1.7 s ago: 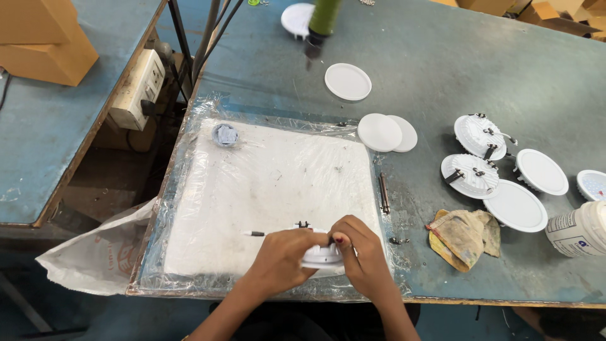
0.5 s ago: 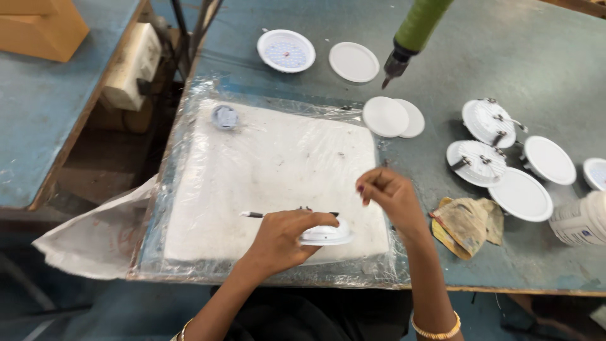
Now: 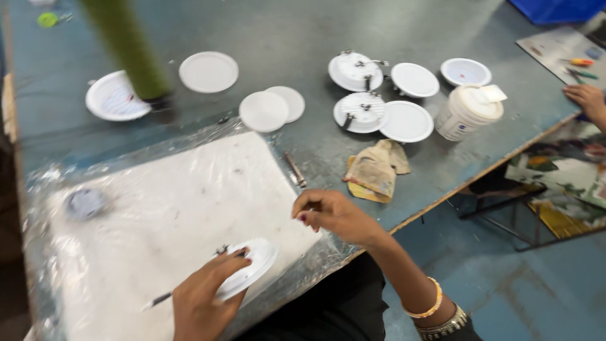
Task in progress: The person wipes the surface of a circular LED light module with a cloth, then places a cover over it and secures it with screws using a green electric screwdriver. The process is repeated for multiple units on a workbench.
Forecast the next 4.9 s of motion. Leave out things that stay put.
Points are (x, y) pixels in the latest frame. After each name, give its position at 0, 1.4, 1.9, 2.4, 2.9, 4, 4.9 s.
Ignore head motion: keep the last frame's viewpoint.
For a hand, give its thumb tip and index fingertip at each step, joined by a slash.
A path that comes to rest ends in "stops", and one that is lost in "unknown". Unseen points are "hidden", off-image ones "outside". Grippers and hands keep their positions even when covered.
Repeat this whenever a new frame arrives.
white round LED downlight with cover: (246, 268) hidden (240, 259) (272, 242) hidden (262, 256) (265, 254)
open round LED module: (466, 73) (464, 76) (570, 71) (342, 20) (232, 36) hidden hidden
left hand: (245, 280)/(245, 260) (357, 207)/(361, 192) (245, 259)/(250, 237) (270, 248)/(268, 225) (255, 224)/(250, 207) (265, 267)/(265, 249) (271, 258)/(274, 237)
right hand: (299, 217)/(296, 217) (474, 76)/(469, 93) (574, 69)/(574, 85) (364, 10)/(365, 18) (247, 25)/(251, 35) (299, 227)/(290, 226) (282, 242)/(280, 244)

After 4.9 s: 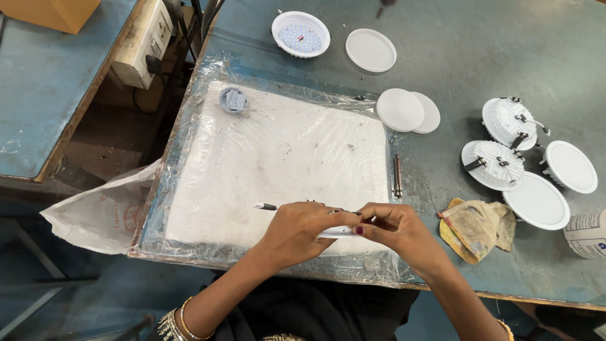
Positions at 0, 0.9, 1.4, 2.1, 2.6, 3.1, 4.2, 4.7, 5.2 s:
white round LED downlight with cover: (338, 229) (327, 222) (319, 226) (333, 231) (344, 228) (329, 222) (324, 223) (318, 223) (314, 223)
green electric screwdriver: (383, 6) (383, 6) (383, 6) (383, 6) outside (514, 205) (471, 202) (462, 205) (357, 200)
left hand: (338, 236)/(357, 220) (340, 232)/(360, 215) (309, 227)/(317, 213) (312, 231)/(326, 220) (328, 234)/(342, 218) (339, 232)/(352, 216) (339, 235)/(356, 213) (341, 234)/(357, 208) (341, 233)/(358, 208)
right hand: (358, 230)/(353, 230) (351, 225)/(359, 228) (319, 228)/(328, 226) (350, 197)/(341, 188) outside outside/(512, 188) (594, 272)/(464, 203) (571, 272)/(467, 201) (530, 259)/(457, 184)

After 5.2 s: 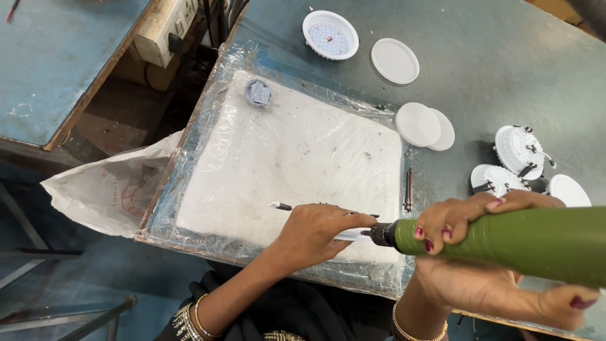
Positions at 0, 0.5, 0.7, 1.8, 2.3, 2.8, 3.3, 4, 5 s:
white round LED downlight with cover: (352, 233) (352, 232) (352, 235) (360, 140) (385, 153) (501, 151) (490, 144) (493, 107) (493, 107)
open round LED module: (330, 35) (330, 35) (330, 35) (330, 35) (330, 35) (330, 35) (330, 35) (330, 35) (356, 164)
green electric screwdriver: (511, 242) (486, 249) (485, 271) outside stops
left hand: (352, 240)/(374, 218) (356, 241)/(378, 220) (357, 236)/(379, 214) (319, 106)/(343, 110) (337, 116)/(362, 128) (342, 126)/(360, 142) (347, 134)/(363, 149) (350, 129)/(363, 145) (350, 148)/(353, 130)
right hand: (590, 301)/(493, 210) (544, 333)/(486, 223) (549, 306)/(478, 212) (384, 158)/(375, 159) (402, 166)/(386, 181) (499, 174)/(482, 180) (496, 152)/(476, 154) (388, 59)/(403, 43) (338, 189)/(346, 176)

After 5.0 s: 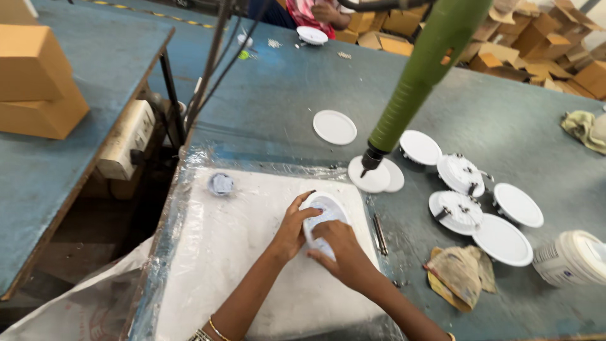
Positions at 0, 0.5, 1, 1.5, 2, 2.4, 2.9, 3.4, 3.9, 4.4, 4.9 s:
open round LED module: (326, 224) (325, 235) (325, 237) (332, 239) stops
stained yellowish cloth: (459, 275) (462, 266) (358, 245) (367, 247) (358, 251) (361, 245) (365, 273) (372, 233) (367, 234) (467, 243) (438, 254)
left hand: (317, 210)/(316, 192) (317, 206)/(324, 207) (320, 209)/(324, 204) (327, 222)/(331, 207) (326, 221)/(330, 207) (323, 221)/(327, 207) (323, 221)/(328, 206) (326, 223)/(330, 207) (323, 224)/(329, 208) (324, 215)/(327, 205) (321, 206)/(330, 204)
right hand: (315, 252)/(319, 238) (439, 270)/(451, 260) (352, 249)/(359, 235) (335, 257)/(340, 248) (349, 252)/(354, 240) (331, 256)/(345, 237) (377, 262)/(370, 250) (354, 251)/(360, 230) (336, 256)/(347, 230) (439, 241)/(452, 227) (377, 189)/(347, 164)

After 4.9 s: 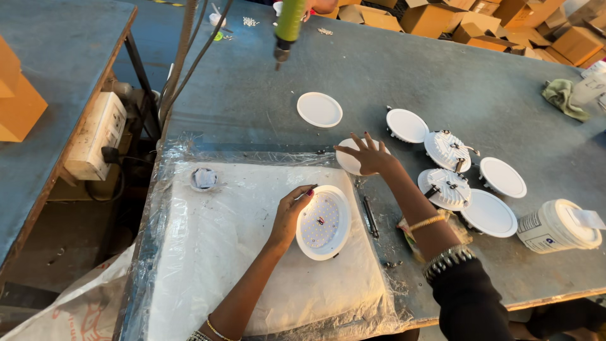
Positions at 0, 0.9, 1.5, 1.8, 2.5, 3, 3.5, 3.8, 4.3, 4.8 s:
open round LED module: (323, 223) (326, 224) (335, 232) (341, 236) (342, 232) (340, 225) (348, 243) (346, 244) (343, 237) (347, 237)
white diffuser cover disc: (357, 156) (372, 161) (348, 242) (337, 231) (337, 232) (335, 224) hidden hidden hidden hidden
left hand: (311, 193)/(319, 191) (311, 191)/(324, 193) (331, 221)/(339, 206) (338, 232)/(347, 210) (338, 234)/(350, 206) (334, 212)/(335, 191) (351, 262)/(361, 213) (351, 260)/(357, 213) (350, 256)/(352, 203) (352, 256)/(348, 205)
right hand: (366, 171)/(335, 147) (368, 181)/(371, 134) (371, 250)/(367, 226) (367, 233)/(369, 223) (348, 237)/(374, 219) (351, 245)/(351, 235) (348, 260)/(356, 227) (358, 232)/(359, 232) (357, 214)/(364, 230) (361, 214)/(365, 230)

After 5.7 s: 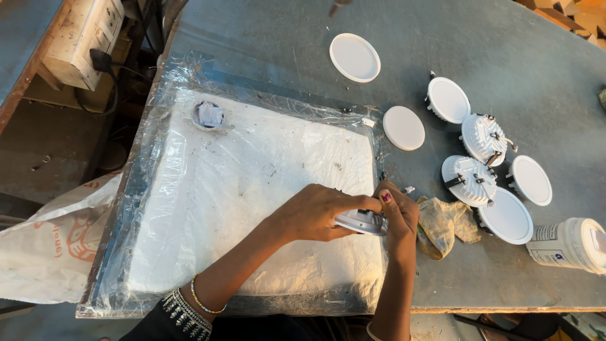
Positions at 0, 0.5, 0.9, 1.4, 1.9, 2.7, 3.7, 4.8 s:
open round LED module: (361, 222) (368, 238) (370, 238) (367, 223) (364, 225) (368, 217) (370, 214) (367, 212)
green electric screwdriver: (337, 6) (337, 6) (337, 6) (337, 6) (337, 6) (337, 6) (557, 233) (533, 247)
left hand: (359, 238)/(378, 206) (368, 246)/(396, 237) (369, 245)/(396, 234) (364, 237)/(388, 214) (368, 239)/(390, 216) (371, 233)/(389, 207) (373, 230)/(389, 203) (372, 228)/(389, 202)
right hand: (385, 191)/(382, 212) (359, 161)/(355, 158) (347, 167)/(347, 162) (416, 203)/(412, 197) (382, 232)/(376, 225) (411, 200)/(399, 186) outside/(557, 212) outside/(499, 217)

